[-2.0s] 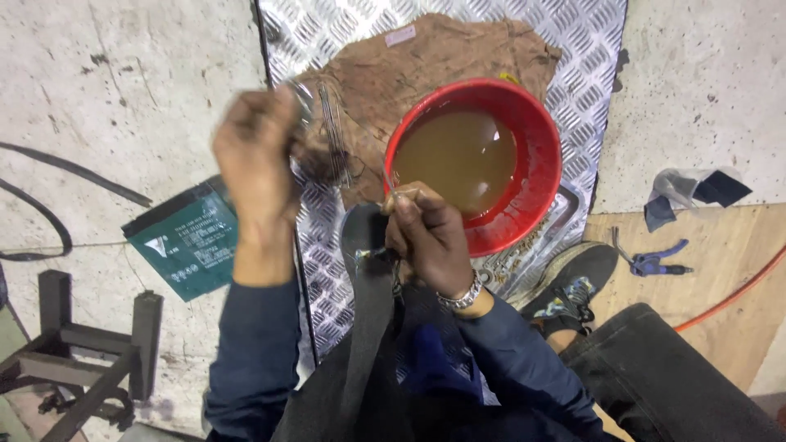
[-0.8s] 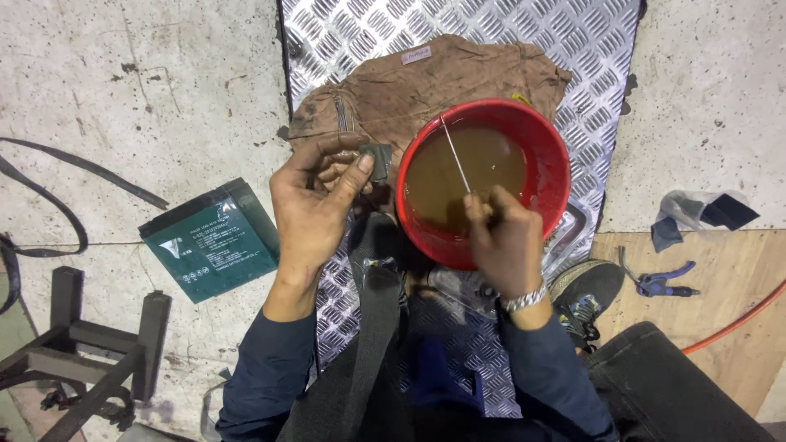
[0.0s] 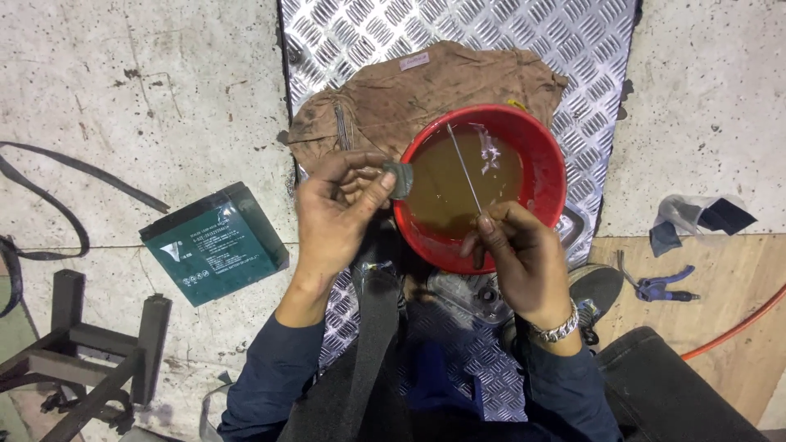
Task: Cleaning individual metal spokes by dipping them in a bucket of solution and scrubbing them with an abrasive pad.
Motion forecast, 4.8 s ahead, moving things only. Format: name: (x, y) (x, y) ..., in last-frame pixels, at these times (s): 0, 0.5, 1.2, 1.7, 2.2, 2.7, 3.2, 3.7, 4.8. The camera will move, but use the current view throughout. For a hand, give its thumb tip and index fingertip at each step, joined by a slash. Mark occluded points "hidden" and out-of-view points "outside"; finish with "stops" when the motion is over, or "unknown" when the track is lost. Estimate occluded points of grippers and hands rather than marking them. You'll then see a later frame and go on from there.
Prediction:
small dark green abrasive pad: (397, 179) (420, 188) (338, 193) (332, 154) (400, 178) (440, 199) (448, 196) hidden (469, 181)
thin metal spoke: (465, 172) (424, 193) (335, 172) (347, 134) hidden hidden hidden hidden hidden
thin metal spoke: hidden hidden hidden hidden hidden hidden (509, 249) (451, 175) (488, 158)
left hand: (392, 176)/(379, 156) (411, 188)/(402, 169) (340, 172)/(331, 171) (335, 136)/(324, 131) (397, 169)/(388, 155) (445, 189)/(434, 175) (451, 196)/(445, 174) (405, 176)/(422, 149) (454, 183)/(456, 157)
right hand: (483, 220)/(471, 224) (443, 239)/(430, 240) (341, 230)/(346, 220) (403, 272)/(404, 278) (498, 273)/(505, 269) (497, 254)/(500, 260) (508, 250)/(507, 252) (465, 233)/(471, 221) (497, 217)/(490, 216)

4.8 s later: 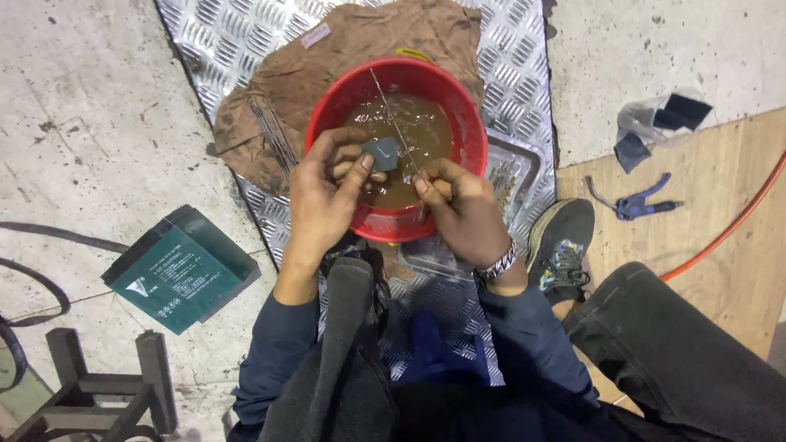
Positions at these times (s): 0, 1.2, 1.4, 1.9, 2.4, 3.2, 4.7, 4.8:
small dark green abrasive pad: (382, 153) (384, 163) (396, 160) (401, 155) (383, 136) (343, 100) (363, 159) (361, 162)
thin metal spoke: (395, 124) (349, 126) (367, 127) (385, 134) (361, 138) (354, 149) (380, 105) (382, 106)
left hand: (366, 160)/(361, 132) (377, 176)/(369, 160) (385, 158)/(385, 152) (395, 161)/(394, 152) (370, 145)/(373, 136) (325, 101)/(332, 104) (354, 162)/(351, 158) (353, 163)/(351, 161)
right hand: (421, 184)/(417, 184) (382, 189)/(378, 198) (389, 198)/(381, 207) (403, 202)/(393, 212) (387, 195)/(377, 207) (375, 207)/(380, 221) (388, 152)/(383, 158) (388, 149)/(391, 152)

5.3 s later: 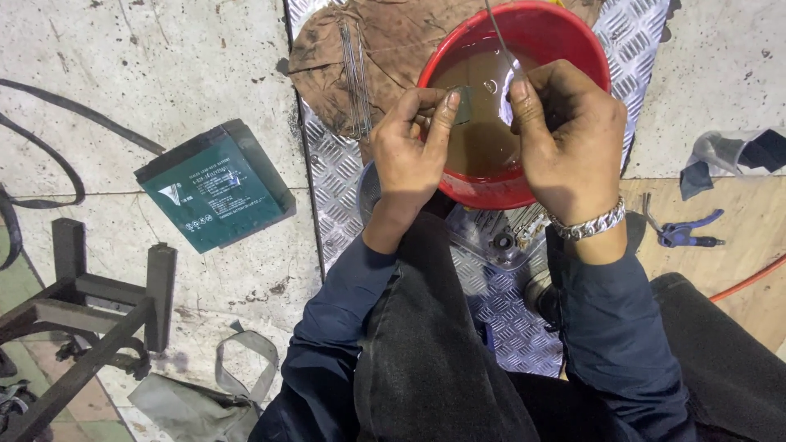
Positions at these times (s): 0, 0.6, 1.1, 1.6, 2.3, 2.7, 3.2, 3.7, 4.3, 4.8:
small dark green abrasive pad: (459, 104) (459, 104) (460, 108) (440, 96) (442, 104) (454, 54) (408, 26) (423, 43) (454, 67) (454, 36)
thin metal spoke: (497, 29) (508, 32) (507, 30) (457, 69) (427, 74) (442, 78) (410, 88) (420, 88) (435, 61) (447, 79)
left hand: (455, 103)/(448, 100) (453, 101)/(446, 101) (452, 105)/(446, 104) (426, 94)/(427, 92) (444, 97)/(440, 102) (441, 59)/(439, 47) (396, 30)/(396, 38) (412, 45)/(411, 54) (440, 69)/(440, 62) (439, 34)/(438, 46)
right hand: (519, 86)/(517, 103) (519, 87)/(515, 103) (513, 93)/(512, 122) (470, 147)/(457, 150) (444, 159)/(437, 180) (454, 154)/(443, 172) (431, 170)/(423, 155) (438, 161)/(434, 139) (454, 138)/(435, 142) (460, 158)/(439, 163)

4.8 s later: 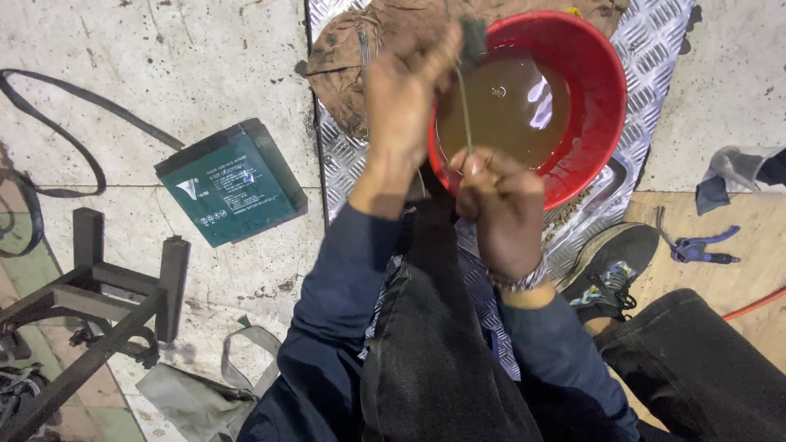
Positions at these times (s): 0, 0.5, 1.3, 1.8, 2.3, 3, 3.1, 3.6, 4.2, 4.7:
small dark green abrasive pad: (470, 41) (472, 21) (481, 24) (465, 21) (472, 18) (511, 62) (496, 18) (500, 18) (524, 76) (521, 72)
thin metal spoke: (462, 83) (463, 90) (471, 77) (457, 84) (465, 83) (494, 63) (485, 80) (489, 81) (510, 66) (506, 64)
left hand: (456, 39)/(454, 50) (457, 18)/(457, 30) (463, 23)/(464, 28) (447, 17)/(453, 18) (479, 61)/(481, 65) (495, 60)/(496, 65) (476, 13)/(480, 19) (482, 13)/(488, 19) (515, 79)/(514, 73) (512, 70)/(508, 70)
right hand: (472, 163)/(451, 166) (469, 169)/(459, 161) (471, 152)/(459, 149) (460, 170)/(446, 163) (481, 133)/(472, 125) (495, 135)/(479, 140) (490, 162)/(471, 166) (493, 173)/(482, 162) (504, 135)/(503, 123) (503, 140)/(507, 109)

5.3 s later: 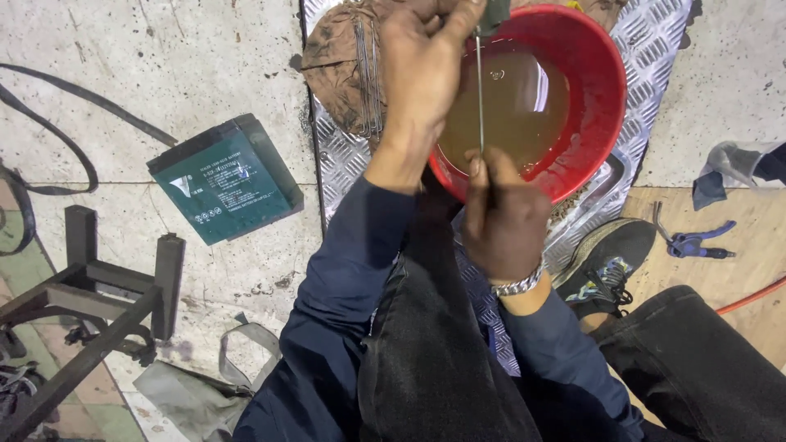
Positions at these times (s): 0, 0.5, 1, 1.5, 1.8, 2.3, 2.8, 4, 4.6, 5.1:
small dark green abrasive pad: (494, 15) (491, 10) (496, 33) (515, 49) (487, 13) (482, 10) (505, 47) (472, 14) (496, 72) (414, 3)
thin metal spoke: (479, 81) (478, 78) (483, 79) (497, 75) (477, 76) (475, 75) (488, 67) (462, 81) (477, 50) (519, 73)
left hand: (473, 6)/(474, 10) (470, 3)/(469, 2) (480, 35)/(478, 44) (499, 55)/(496, 66) (466, 10)/(473, 16) (459, 11)/(465, 16) (488, 51)/(482, 64) (454, 8)/(462, 17) (481, 79)/(479, 81) outside
right hand: (480, 168)/(473, 154) (477, 167)/(471, 153) (482, 154)/(470, 155) (495, 147)/(479, 147) (487, 161)/(471, 163) (489, 154)/(472, 162) (499, 141)/(487, 147) (463, 164)/(456, 159) (489, 122)/(471, 133) (504, 151)/(494, 147)

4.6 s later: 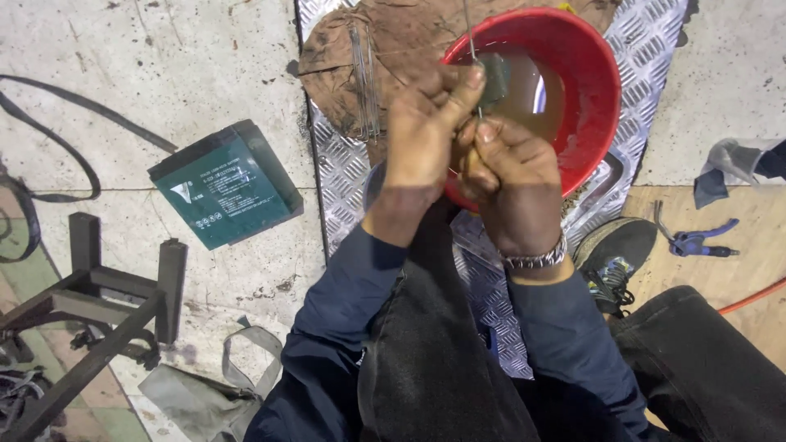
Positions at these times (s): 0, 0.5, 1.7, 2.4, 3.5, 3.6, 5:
small dark green abrasive pad: (493, 77) (411, 11) (477, 108) (483, 107) (478, 121) (480, 121) (493, 119)
thin metal spoke: (473, 56) (516, 78) (523, 123) (512, 77) (499, 78) (490, 77) (480, 108)
left hand: (477, 84)/(476, 86) (395, 7)/(390, 3) (483, 108)/(478, 110) (484, 108)/(481, 110) (462, 118)/(463, 110) (465, 121)/(464, 111) (482, 126)/(482, 111)
right hand: (486, 126)/(468, 138) (502, 155)/(492, 151) (536, 169)/(534, 173) (515, 157)/(512, 152) (502, 160)/(495, 158) (498, 163)/(491, 160) (467, 176)/(480, 158)

